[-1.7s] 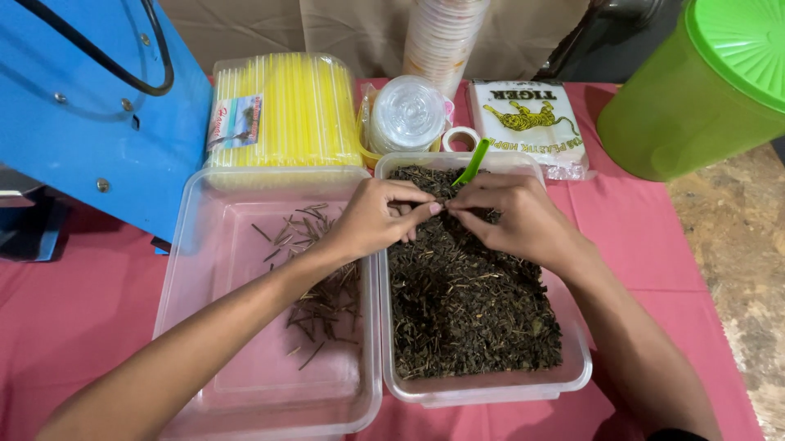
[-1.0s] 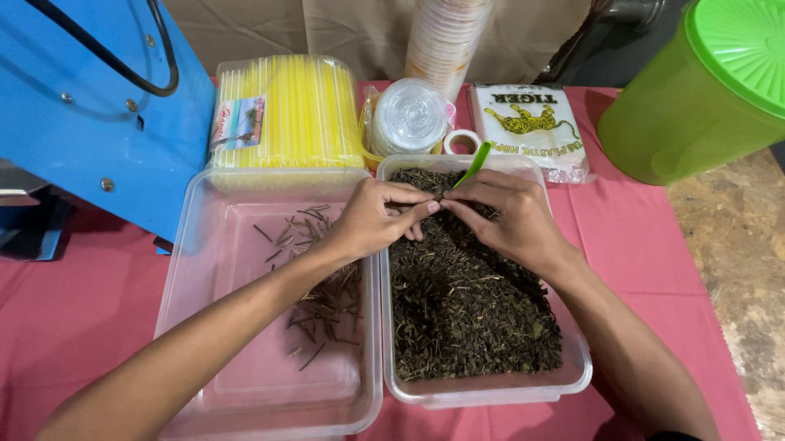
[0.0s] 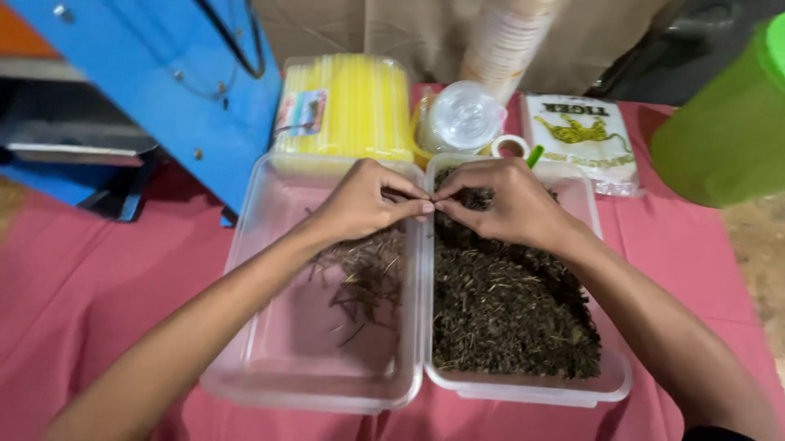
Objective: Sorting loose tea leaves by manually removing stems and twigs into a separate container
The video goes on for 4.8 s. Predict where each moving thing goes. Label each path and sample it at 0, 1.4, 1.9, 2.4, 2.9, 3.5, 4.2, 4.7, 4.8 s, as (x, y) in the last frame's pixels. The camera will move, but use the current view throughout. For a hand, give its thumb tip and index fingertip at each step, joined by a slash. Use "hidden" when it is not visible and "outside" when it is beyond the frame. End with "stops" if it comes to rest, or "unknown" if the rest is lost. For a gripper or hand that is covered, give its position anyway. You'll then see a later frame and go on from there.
green plastic spoon: (534, 157) (534, 157) (490, 157) (523, 160) (542, 188) (522, 189) (512, 156) (528, 177) (527, 184)
left hand: (429, 207)/(437, 200) (397, 218)/(413, 218) (446, 243)/(442, 235) (455, 205)/(464, 196) (478, 238)/(475, 206) (468, 233)/(479, 215) (450, 187)/(468, 169) (444, 214)/(458, 193) (444, 214)/(463, 194)
right hand: (441, 208)/(434, 200) (412, 242)/(406, 242) (474, 176)/(492, 166) (523, 152)/(524, 143) (545, 178)/(549, 180) (504, 197)/(502, 207) (524, 164)/(516, 156) (535, 173)/(525, 162) (528, 184)/(521, 170)

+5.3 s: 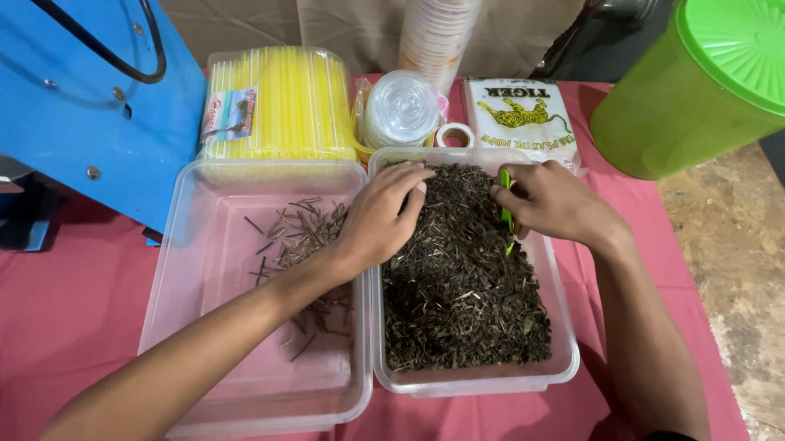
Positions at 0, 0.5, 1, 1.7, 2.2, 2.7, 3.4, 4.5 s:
green plastic spoon: (507, 214) (491, 187) (450, 174) (431, 205) (406, 308) (403, 283) (464, 213) (512, 172)
left hand: (421, 190)/(436, 175) (386, 154)/(419, 161) (380, 152)/(416, 157) (390, 156)/(422, 177) (396, 165)/(430, 195) (433, 185)/(426, 222) (421, 185)/(436, 181) (443, 231)/(444, 206)
right hand: (499, 194)/(503, 206) (496, 167)/(494, 183) (477, 189)/(458, 177) (447, 204)/(440, 193) (423, 308)/(415, 313) (436, 291)/(421, 297) (486, 216)/(472, 208) (539, 173)/(529, 160)

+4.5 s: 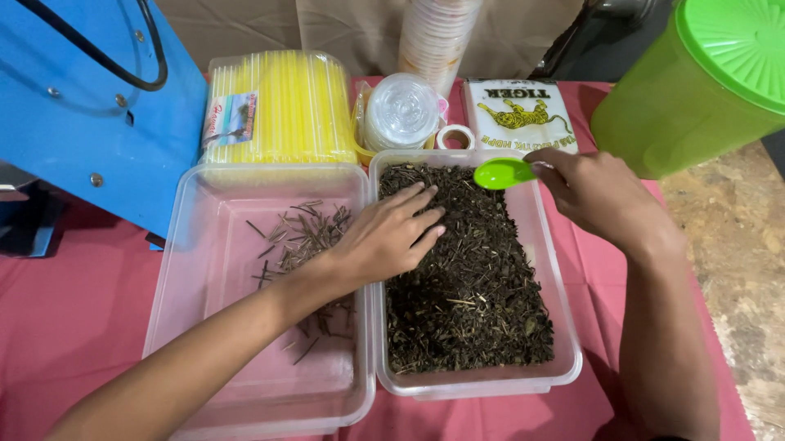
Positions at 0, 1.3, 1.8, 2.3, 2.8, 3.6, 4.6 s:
green plastic spoon: (512, 173) (480, 183) (506, 198) (503, 282) (495, 234) (513, 199) (499, 167)
left hand: (443, 232)/(445, 207) (413, 208)/(437, 151) (426, 217)/(445, 194) (434, 223)/(451, 206) (422, 210)/(439, 174) (414, 204)/(427, 178) (419, 209)/(436, 192)
right hand: (539, 173)/(529, 160) (487, 186)/(468, 180) (529, 207)/(513, 187) (531, 281)/(503, 281) (511, 230)/(493, 231) (522, 187)/(511, 167) (493, 183)/(481, 162)

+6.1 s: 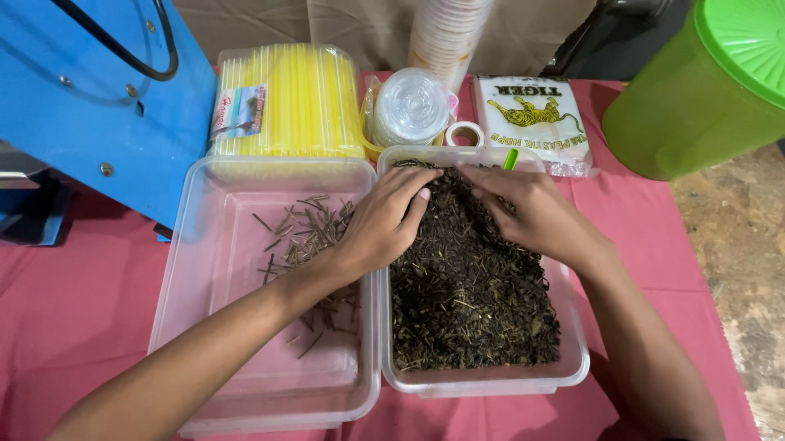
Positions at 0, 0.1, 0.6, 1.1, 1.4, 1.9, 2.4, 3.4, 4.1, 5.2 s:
left hand: (424, 194)/(439, 175) (423, 194)/(440, 176) (422, 209)/(442, 190) (404, 206)/(437, 172) (407, 209)/(438, 178) (406, 209)/(438, 181) (432, 204)/(441, 192) (444, 212)/(445, 203) (444, 214)/(446, 210) (421, 194)/(424, 193)
right hand: (476, 196)/(456, 182) (481, 199)/(472, 176) (473, 207)/(453, 195) (460, 210)/(447, 201) (492, 197)/(489, 190) (483, 195)/(466, 189) (456, 204)/(451, 197) (455, 214)/(447, 207) (452, 217)/(450, 206) (474, 212)/(468, 203)

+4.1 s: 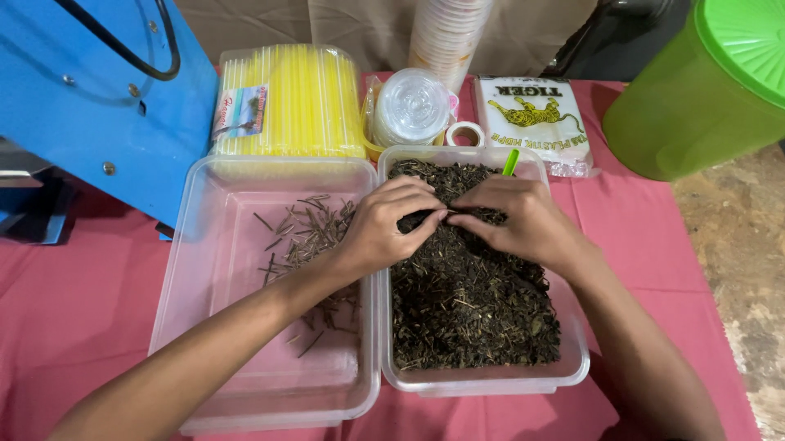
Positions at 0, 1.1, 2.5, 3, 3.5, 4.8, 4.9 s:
left hand: (444, 213)/(446, 210) (421, 194)/(424, 193) (431, 211)/(431, 209) (434, 210)/(433, 210) (436, 208)/(440, 207) stops
right hand: (452, 217)/(450, 206) (474, 212)/(468, 203) (478, 219)/(471, 207) (475, 216)/(469, 208) (471, 210)/(468, 206) (463, 213)/(454, 200) (461, 208)/(453, 196)

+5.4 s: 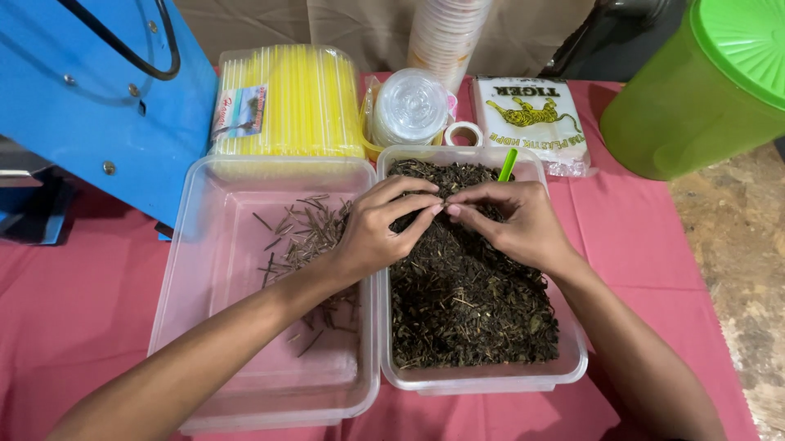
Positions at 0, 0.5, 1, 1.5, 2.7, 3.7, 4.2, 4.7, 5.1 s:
green plastic spoon: (507, 165) (507, 165) (507, 165) (498, 170) (513, 162) (505, 197) (508, 197) (502, 209) (470, 334)
right hand: (450, 213)/(445, 201) (455, 217)/(449, 203) (463, 200)/(461, 186) (492, 184)/(507, 156) (519, 145)/(519, 140) (503, 194)/(510, 198) (512, 156)/(513, 166) (515, 169)/(511, 188) (476, 334)/(471, 345)

